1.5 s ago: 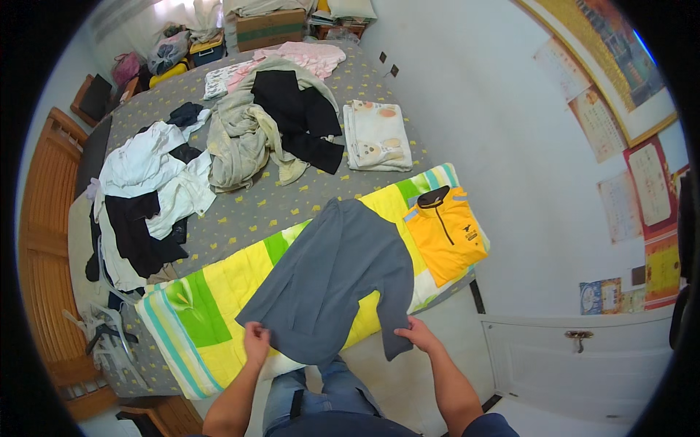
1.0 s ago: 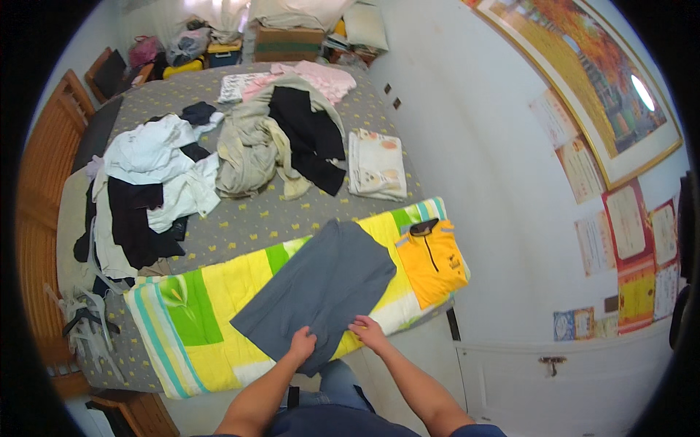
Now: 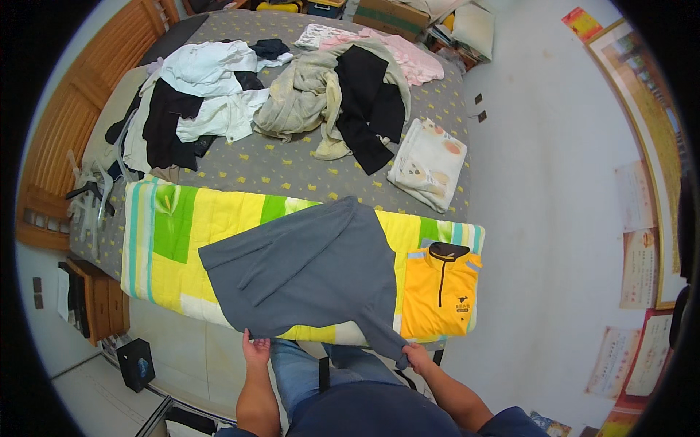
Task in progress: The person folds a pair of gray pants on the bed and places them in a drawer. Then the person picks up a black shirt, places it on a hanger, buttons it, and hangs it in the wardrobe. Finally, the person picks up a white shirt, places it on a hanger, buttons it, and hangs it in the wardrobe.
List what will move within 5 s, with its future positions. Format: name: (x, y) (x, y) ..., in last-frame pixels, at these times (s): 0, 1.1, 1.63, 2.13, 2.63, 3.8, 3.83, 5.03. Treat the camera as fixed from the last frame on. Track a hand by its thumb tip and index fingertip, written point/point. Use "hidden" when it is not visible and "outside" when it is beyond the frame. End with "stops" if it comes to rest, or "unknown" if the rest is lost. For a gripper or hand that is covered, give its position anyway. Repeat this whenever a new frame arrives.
gray long-sleeved shirt: (304, 270) (305, 272) (297, 273) (290, 267) (294, 260) (302, 254) (301, 254) (293, 256)
left hand: (244, 329)/(251, 327) (357, 347)/(360, 340) (348, 343)/(356, 342) (243, 328)/(247, 327) (245, 303)/(244, 304) (237, 282)/(239, 279) (240, 291)/(241, 289) (230, 286)/(211, 283)
right hand: (402, 349)/(401, 351) (379, 330)/(377, 311) (380, 342)/(378, 335) (395, 280)/(397, 277) (373, 256)/(388, 246) (370, 249)/(379, 249) (372, 252)/(381, 251) (374, 243)/(395, 238)

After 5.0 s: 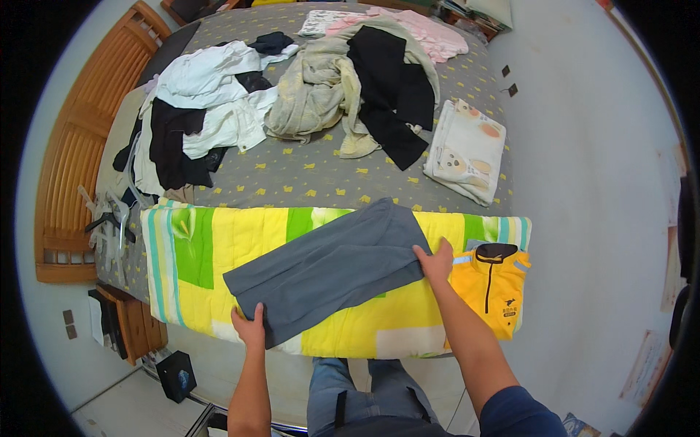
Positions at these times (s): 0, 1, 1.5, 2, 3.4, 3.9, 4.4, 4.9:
gray long-sleeved shirt: (328, 271) (317, 287) (318, 289) (313, 289) (312, 292) (315, 288) (334, 283) (343, 290)
left hand: (264, 307)/(243, 305) (259, 307)/(246, 298) (284, 275)/(283, 284) (276, 312)/(266, 309) (303, 292)/(297, 282) (245, 305)/(231, 290) (287, 287)/(282, 276) (347, 264)/(345, 259)
right hand: (415, 249)/(438, 240) (394, 258)/(404, 253) (382, 249)/(383, 247) (348, 293)/(351, 274) (342, 274)/(338, 266) (312, 332)/(300, 315) (318, 340)/(323, 322) (401, 301)/(407, 297)

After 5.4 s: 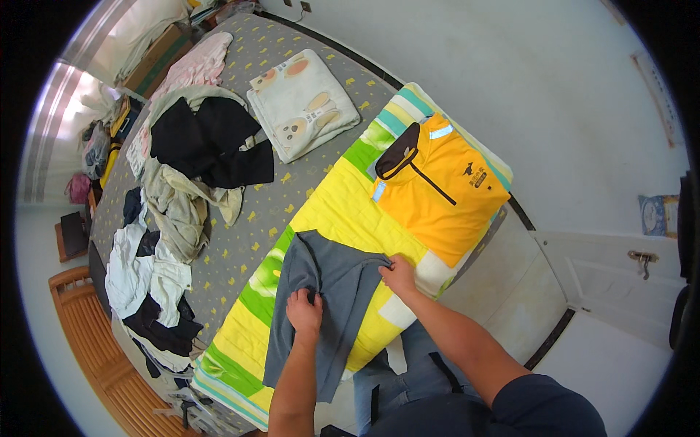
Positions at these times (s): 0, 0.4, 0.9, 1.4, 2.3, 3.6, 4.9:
gray long-sleeved shirt: (328, 308) (317, 310) (291, 317) (293, 319) (291, 320) (320, 312) (259, 372)
left hand: (321, 296)/(311, 292) (322, 316)/(310, 315) (335, 337)/(330, 332) (323, 325)/(317, 325) (329, 350)/(317, 337) (263, 364)/(267, 368) (279, 320)/(288, 309)
right hand: (382, 267)/(389, 260) (349, 283)/(350, 275) (331, 289)/(334, 285) (326, 285)/(330, 282) (339, 327)/(337, 310) (327, 382)/(319, 376) (326, 393)/(307, 374)

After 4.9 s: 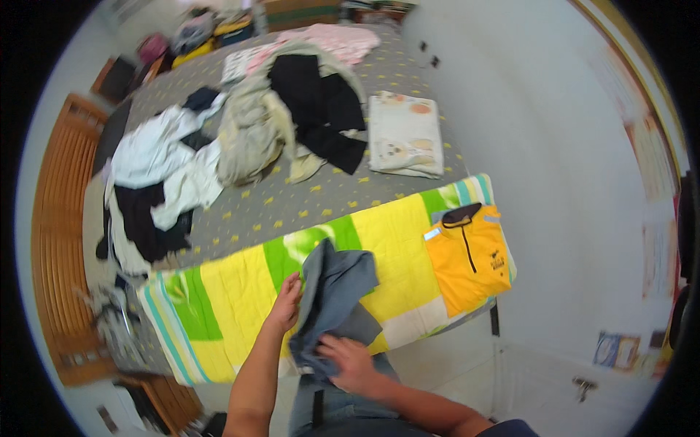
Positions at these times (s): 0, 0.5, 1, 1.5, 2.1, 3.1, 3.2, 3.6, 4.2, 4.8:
gray long-sleeved shirt: (334, 306) (228, 344) (246, 380) outside outside outside outside hidden hidden hidden
left hand: (290, 286)/(300, 282) (293, 366)/(305, 356) (334, 352)/(333, 347) (340, 390)/(330, 380) outside outside outside outside (186, 318)/(182, 314) (154, 242)/(153, 243)
right hand: (321, 369)/(317, 342) (327, 307)/(337, 287) (341, 301)/(342, 292) (348, 365)/(342, 349) outside (356, 406)/(362, 397) (364, 408)/(371, 399) (332, 370)/(341, 364) (390, 402)/(395, 405) (345, 434)/(354, 432)

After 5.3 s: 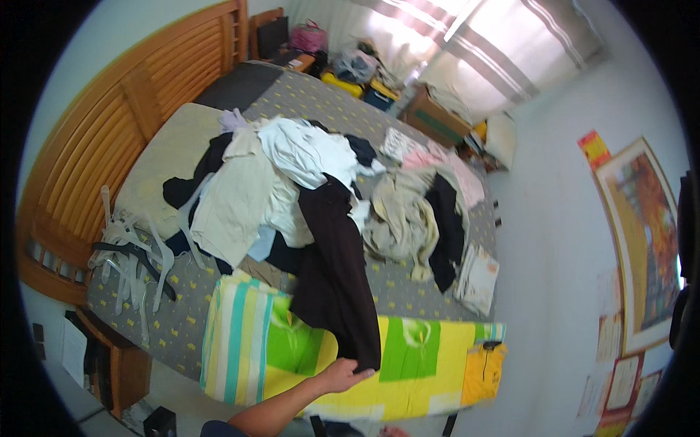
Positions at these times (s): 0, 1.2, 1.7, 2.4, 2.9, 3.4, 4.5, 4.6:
black shirt: (334, 279) (340, 375) (366, 398) outside outside (497, 384) (479, 406) (475, 408)
left hand: (372, 373)/(348, 378) (329, 428)/(322, 417) (350, 395)/(344, 391) outside outside outside/(614, 377) (425, 423)/(414, 422) (416, 436)/(403, 435)
right hand: outside/(381, 434) (360, 369)/(362, 365) (355, 412)/(355, 401) (391, 408)/(395, 378) outside/(515, 413) (607, 356)/(594, 344) (596, 379)/(590, 377) (586, 377)/(580, 376)

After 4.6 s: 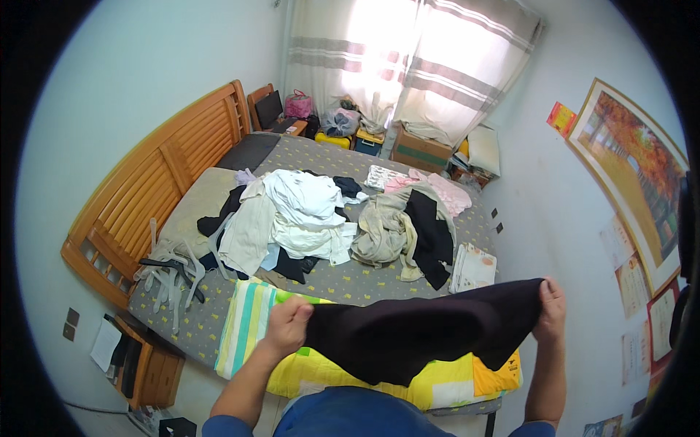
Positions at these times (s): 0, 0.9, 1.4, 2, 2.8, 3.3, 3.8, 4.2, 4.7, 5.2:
black shirt: (416, 333) (344, 344) (325, 353) (325, 353) (325, 353) (336, 354) (337, 346) (342, 347) (343, 350) (348, 358)
translucent white plastic hanger: (199, 272) (199, 272) (199, 272) (199, 271) (277, 346) (289, 357) (262, 338) (271, 345) (286, 347) (292, 335)
left hand: (312, 303)/(310, 313) (259, 359)/(266, 366) (215, 342)/(211, 341) (199, 288)/(195, 288) (275, 378)/(277, 375) (259, 343)/(251, 343) (257, 347)/(258, 348) (256, 355)/(253, 351) (254, 376)/(254, 367) (260, 366)/(257, 361)
right hand: (545, 281)/(536, 283) (330, 261)/(334, 256) (356, 414)/(360, 417) (310, 409)/(316, 413) (261, 358)/(273, 346) (287, 362)/(284, 361) (256, 336)/(262, 340) (273, 328)/(274, 332) (280, 338)/(283, 342) (302, 311)/(301, 317)

